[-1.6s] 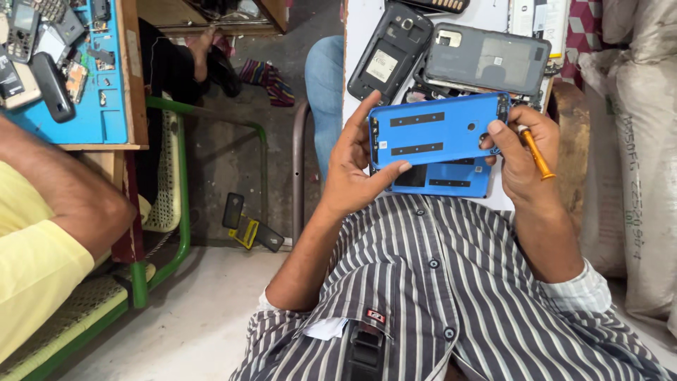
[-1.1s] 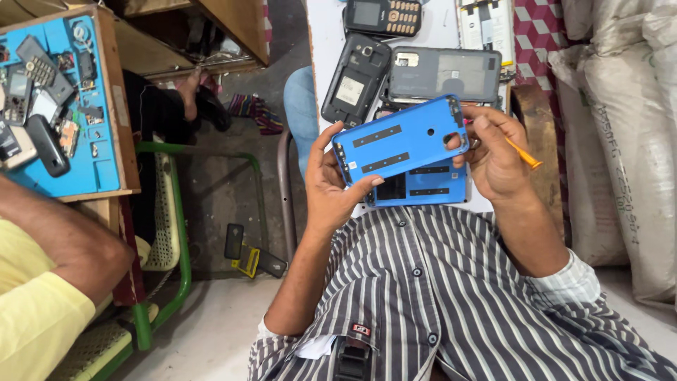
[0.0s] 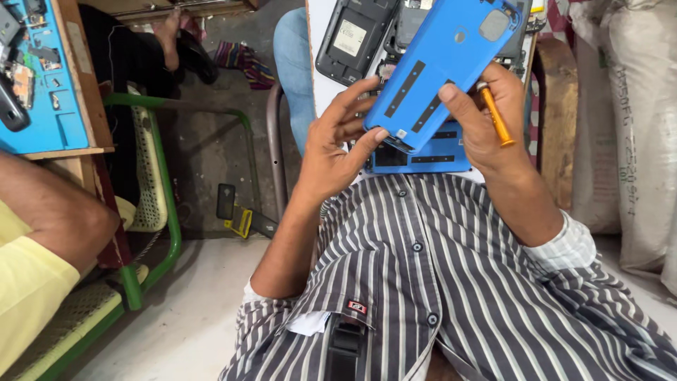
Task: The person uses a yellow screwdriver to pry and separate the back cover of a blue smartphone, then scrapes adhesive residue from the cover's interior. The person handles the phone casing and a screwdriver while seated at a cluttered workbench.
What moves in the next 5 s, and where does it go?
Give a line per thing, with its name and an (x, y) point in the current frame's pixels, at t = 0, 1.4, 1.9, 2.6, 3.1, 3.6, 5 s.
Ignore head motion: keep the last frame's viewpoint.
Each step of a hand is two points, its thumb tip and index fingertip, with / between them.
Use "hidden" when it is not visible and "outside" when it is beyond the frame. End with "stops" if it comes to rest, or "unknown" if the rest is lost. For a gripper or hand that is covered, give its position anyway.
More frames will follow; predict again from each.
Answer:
yellow screwdriver: (494, 113) (514, 132) (525, 122) (516, 122) stops
blue back cover with fingerprint hole: (442, 72) (455, 110) (464, 96) (453, 97) (453, 95) (455, 95) (461, 94)
blue back cover with black pad: (418, 153) (391, 136) (401, 118) (379, 104) stops
left hand: (380, 133)/(370, 86) (358, 83)/(367, 78) (385, 145)/(359, 78) (370, 134)/(338, 78) (370, 133)/(338, 76) (372, 134)/(342, 78) (370, 132)/(347, 80)
right hand: (449, 88)/(448, 74) (471, 99)/(472, 75) (480, 89)/(481, 68) (473, 91)/(473, 70) (472, 90)/(473, 68) (474, 90)/(475, 70) (480, 90)/(479, 72)

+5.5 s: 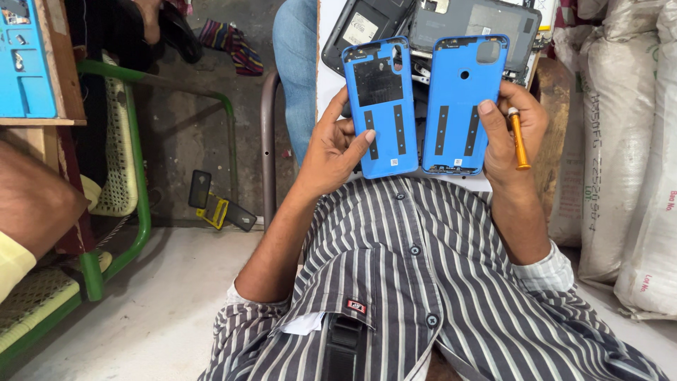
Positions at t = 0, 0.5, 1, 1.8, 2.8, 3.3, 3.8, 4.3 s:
yellow screwdriver: (518, 138) (518, 138) (517, 137) (497, 144) outside outside outside (498, 54)
blue back cover with fingerprint hole: (463, 105) (464, 105) (464, 103) (469, 104) outside outside outside outside
blue back cover with black pad: (381, 108) (383, 108) (385, 108) (437, 100) outside outside outside outside
left hand: (371, 135)/(353, 81) (372, 136)/(354, 82) (374, 138)/(353, 84) (419, 125)/(398, 68) (374, 180)/(388, 134) (378, 180)/(394, 137) (378, 184)/(394, 140) (400, 180)/(390, 116)
right hand: (484, 103)/(484, 84) (483, 103)/(484, 85) (482, 103)/(483, 85) (460, 118)/(465, 86) outside outside outside outside

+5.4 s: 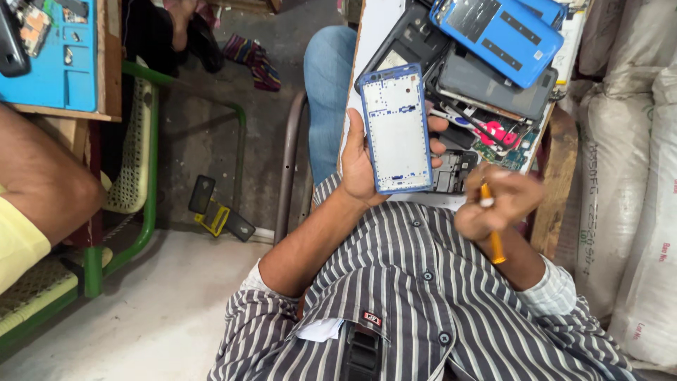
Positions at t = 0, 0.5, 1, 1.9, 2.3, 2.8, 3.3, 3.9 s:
yellow screwdriver: (492, 220) (481, 195) (489, 183) (506, 170) (554, 162) (541, 189) (481, 230) (449, 237)
blue phone frame with silver plate: (397, 129) (394, 128) (402, 141) (421, 159) (465, 187) (453, 208) (449, 190) (437, 192)
left hand: (344, 108)/(424, 108) (344, 106)/(422, 105) (400, 149)/(400, 90) (418, 165)/(403, 121) (390, 161)/(456, 136) (451, 170)/(482, 146) (437, 148)/(468, 159) (428, 150)/(465, 156)
right hand: (496, 227)/(498, 176) (461, 167)/(479, 162) (480, 164)/(497, 150) (471, 160)/(490, 149) (513, 148)/(532, 144) (534, 175)/(539, 149) (459, 217)/(468, 203) (429, 228)/(430, 217)

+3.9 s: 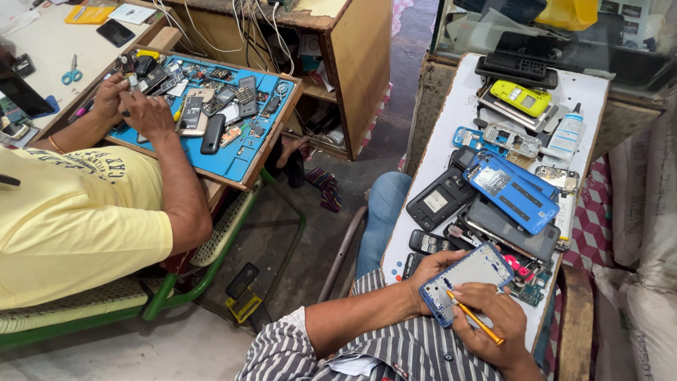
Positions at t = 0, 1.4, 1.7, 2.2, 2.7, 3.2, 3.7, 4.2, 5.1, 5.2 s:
yellow screwdriver: (473, 316) (505, 304) (492, 308) (508, 296) (515, 287) (480, 309) (476, 313) (483, 303) (525, 277) (521, 275)
right hand: (456, 306)/(458, 295) (490, 287)/(494, 281) (481, 292)/(483, 289) (490, 281)/(494, 279) (494, 273)/(499, 270) (463, 293)/(466, 289) (462, 298)/(464, 293) (467, 288)/(473, 281) (499, 263)/(508, 259) (497, 262)/(507, 257)

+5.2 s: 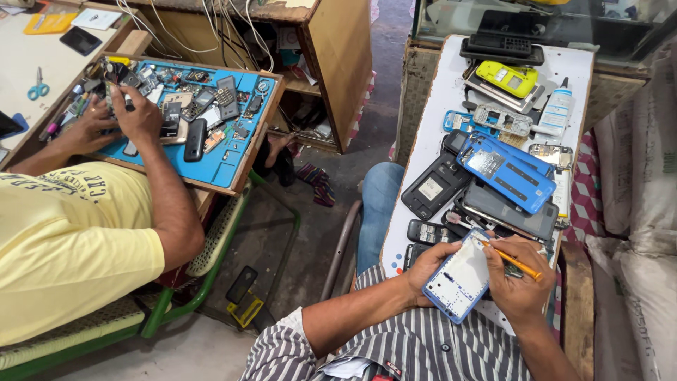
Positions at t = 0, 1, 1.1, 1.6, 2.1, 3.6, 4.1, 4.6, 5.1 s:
yellow screwdriver: (511, 259) (510, 265) (510, 268) (500, 275) (498, 282) (475, 303) (465, 311) (484, 290) (471, 302)
blue phone frame with silver plate: (463, 276) (464, 275) (464, 276) (458, 273) (459, 267) (458, 261) (457, 256) (458, 257) (453, 249)
left hand: (458, 242)/(485, 252) (458, 245)/(487, 263) (455, 243)/(486, 257) (450, 246)/(479, 261) (447, 233)/(481, 233) (444, 226)/(474, 226) (444, 223)/(476, 221) (443, 223)/(475, 219) (438, 217)/(469, 211)
right hand: (486, 248)/(496, 243) (485, 249)/(491, 241) (484, 248)/(490, 240) (475, 255)/(484, 249) (469, 261)/(473, 258) (442, 287)/(445, 283) (436, 289)/(439, 286) (449, 279)/(452, 273) (438, 284)/(442, 279)

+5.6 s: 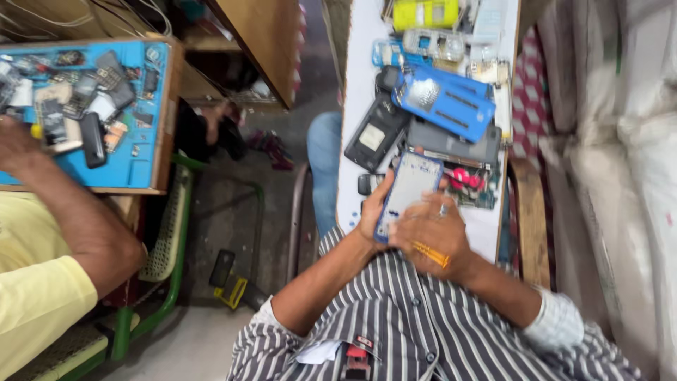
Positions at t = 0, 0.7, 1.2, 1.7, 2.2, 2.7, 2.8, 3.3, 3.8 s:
yellow screwdriver: (427, 252) (461, 199) (418, 242) (411, 247) (417, 235) (451, 193) (446, 198) (418, 232) (452, 195)
blue phone frame with silver plate: (409, 199) (406, 206) (408, 203) (411, 202) (414, 204) (411, 211) (409, 209) (406, 208) (404, 215)
left hand: (387, 175)/(423, 174) (387, 175)/(426, 171) (391, 176)/(425, 177) (394, 174)/(430, 168) (397, 174)/(430, 177) (398, 184)/(430, 189) (397, 181)/(430, 185) (393, 180)/(423, 182) (393, 184)/(425, 186)
right hand: (398, 233)/(399, 231) (433, 195)/(443, 187) (403, 236)/(403, 230) (394, 243)/(392, 235) (401, 231)/(400, 226) (428, 189)/(431, 189) (425, 191)/(430, 190) (403, 220)/(406, 219) (433, 183)/(438, 183)

